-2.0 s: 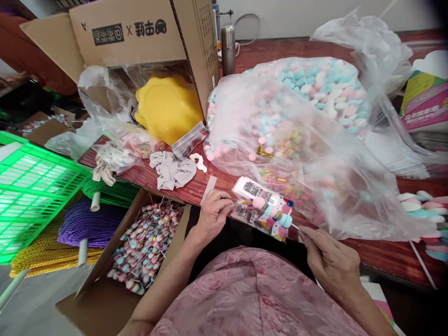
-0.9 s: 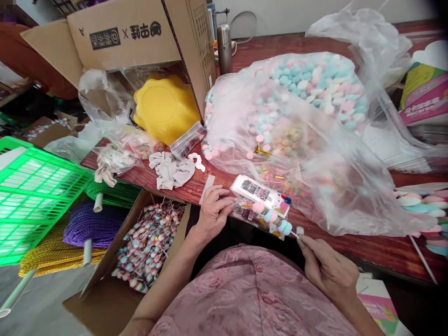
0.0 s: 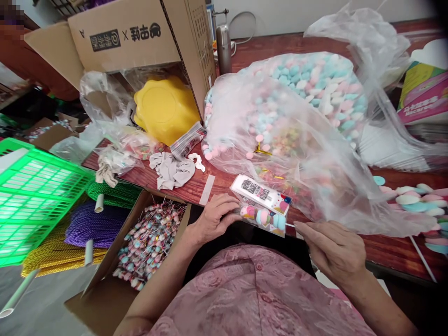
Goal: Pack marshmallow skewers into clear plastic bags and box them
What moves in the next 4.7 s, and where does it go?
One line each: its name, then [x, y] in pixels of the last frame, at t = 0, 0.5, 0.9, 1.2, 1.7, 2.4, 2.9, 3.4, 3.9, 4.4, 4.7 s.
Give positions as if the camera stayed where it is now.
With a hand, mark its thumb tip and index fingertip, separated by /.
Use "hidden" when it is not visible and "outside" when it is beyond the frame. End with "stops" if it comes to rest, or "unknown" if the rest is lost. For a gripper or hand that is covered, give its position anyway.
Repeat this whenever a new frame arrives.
clear printed plastic bag: [250, 214] [249, 219] [251, 225] [250, 222] [252, 223] [246, 220] [244, 214] [247, 215] [249, 223] [248, 214] [252, 210]
left hand: [242, 220]/[244, 207] [258, 234]/[247, 219] [257, 248]/[250, 233] [266, 248]/[258, 229] [267, 243]/[264, 220] [244, 245]/[245, 233] [257, 234]/[256, 217] [265, 237]/[263, 216] [262, 251]/[256, 231] [253, 225]/[249, 213] [251, 211]/[256, 193]
right hand: [306, 233]/[292, 228] [300, 231]/[286, 226] [303, 228]/[290, 224] [303, 222]/[292, 228] [296, 232]/[282, 228] [309, 224]/[294, 221] [301, 220]/[291, 219] [309, 222]/[292, 217] [310, 229]/[294, 226] [292, 227]/[286, 232] [285, 225]/[281, 232]

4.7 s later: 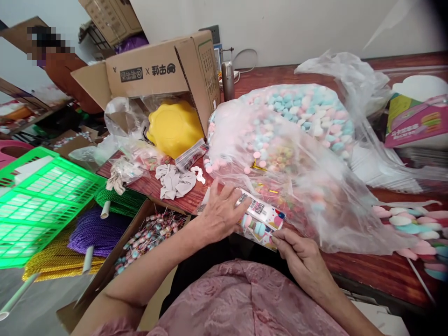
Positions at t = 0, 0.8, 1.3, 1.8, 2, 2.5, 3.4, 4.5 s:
pastel marshmallow skewer: [256, 227] [236, 210] [235, 204] [229, 207] [234, 206] [230, 209] [230, 206] [232, 203]
clear printed plastic bag: [245, 222] [214, 190] [214, 193] stops
left hand: [244, 223]/[249, 207] [219, 181]/[222, 193] [215, 179]/[223, 195] [212, 180]/[222, 194] [204, 181]/[222, 197] [217, 182]/[227, 196] [205, 182]/[211, 183] [213, 181]/[218, 185]
right hand: [276, 239]/[272, 247] [255, 227]/[258, 239] [260, 216]/[252, 212] [249, 220]/[243, 222] [252, 215]/[255, 228] [254, 225]/[244, 224] [256, 221]/[244, 215] [254, 217]/[245, 212]

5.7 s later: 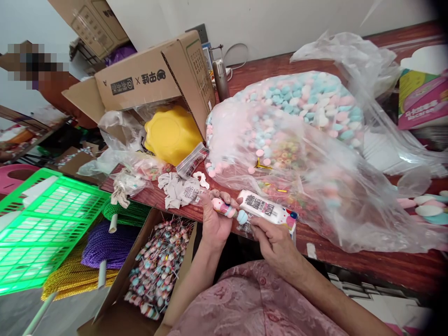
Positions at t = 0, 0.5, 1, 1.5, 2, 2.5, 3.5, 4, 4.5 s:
pastel marshmallow skewer: [233, 212] [235, 212] [238, 209] [237, 211] [240, 207] [238, 210] [252, 198] [254, 219] [246, 222]
clear printed plastic bag: [214, 202] [217, 203] [220, 203] [222, 203] [221, 202] [219, 203] [229, 191] [241, 219] [232, 229]
left hand: [204, 191]/[219, 197] [212, 189]/[224, 199] [213, 194]/[232, 204] [218, 191]/[238, 202] [216, 188]/[222, 198] [211, 188]/[219, 198] [234, 225]/[235, 210] [248, 235]/[248, 227] [248, 256]/[240, 240]
right hand: [255, 226]/[248, 229] [257, 229]/[248, 227] [263, 222]/[252, 220] [254, 223]/[247, 228] [267, 222]/[255, 217] [265, 225]/[251, 218] [274, 211]/[270, 218] [280, 222]/[270, 219] [274, 215]/[270, 219]

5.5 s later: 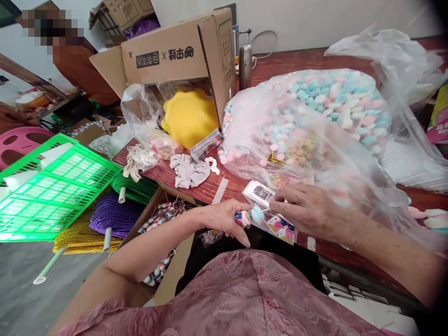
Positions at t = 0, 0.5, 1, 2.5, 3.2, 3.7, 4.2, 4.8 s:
pastel marshmallow skewer: [252, 217] [252, 220] [247, 212] [241, 218] [236, 214] [236, 215] [234, 223] [230, 217]
clear printed plastic bag: [240, 219] [243, 225] [235, 214] [231, 218] [228, 217] [228, 218] [229, 225] [223, 220]
left hand: [254, 251]/[248, 228] [244, 244]/[259, 216] [240, 226]/[234, 218] [239, 233]/[233, 219] [230, 224]/[228, 217] [235, 227]/[228, 222] [239, 238]/[234, 229] [224, 225]/[223, 219]
right hand: [279, 208]/[272, 211] [275, 217]/[274, 222] unknown

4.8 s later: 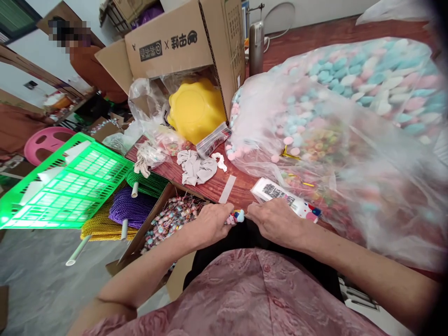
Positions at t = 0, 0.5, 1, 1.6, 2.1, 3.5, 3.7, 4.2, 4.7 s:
pastel marshmallow skewer: [237, 217] [237, 221] [236, 224] [240, 228] [240, 228] [246, 221] [244, 227] [243, 219] [242, 225]
clear printed plastic bag: [230, 219] [230, 222] [231, 225] [234, 229] [233, 229] [241, 223] [240, 230] [236, 222] [234, 227]
left hand: [231, 224]/[230, 218] [245, 245]/[237, 230] [239, 239]/[237, 227] [242, 245]/[240, 232] [244, 246]/[241, 233] [249, 235]/[240, 225] [255, 243]/[245, 231] [240, 230]/[238, 222] [250, 242]/[240, 229]
right hand: [254, 214]/[255, 219] [264, 214]/[258, 219] [258, 219]/[257, 224] [247, 223]/[246, 225] [257, 213]/[255, 221] [258, 217]/[265, 225] [259, 223]/[259, 228] [258, 215]/[262, 221] [258, 220]/[259, 228]

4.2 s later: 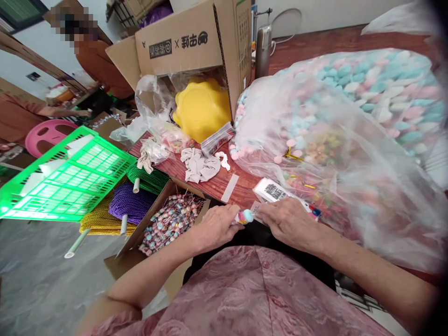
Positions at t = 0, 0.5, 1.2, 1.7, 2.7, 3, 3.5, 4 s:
pastel marshmallow skewer: [245, 217] [244, 223] [245, 225] [254, 223] [251, 202] [252, 203] [247, 212] [251, 212]
clear printed plastic bag: [238, 219] [237, 224] [237, 226] [244, 223] [247, 207] [249, 209] [240, 223] [248, 216]
left hand: [242, 228]/[240, 219] [252, 239]/[242, 226] [257, 244]/[244, 233] [258, 236]/[256, 231] [250, 209]/[247, 207] [250, 211]/[249, 208] [260, 227]/[256, 224] [259, 221]/[254, 218]
right hand: [261, 212]/[264, 219] [260, 218]/[260, 226] [259, 220]/[264, 230] [277, 219]/[272, 224] [258, 205]/[256, 202] [258, 205]/[255, 207] [261, 214]/[256, 218] [264, 216]/[252, 208]

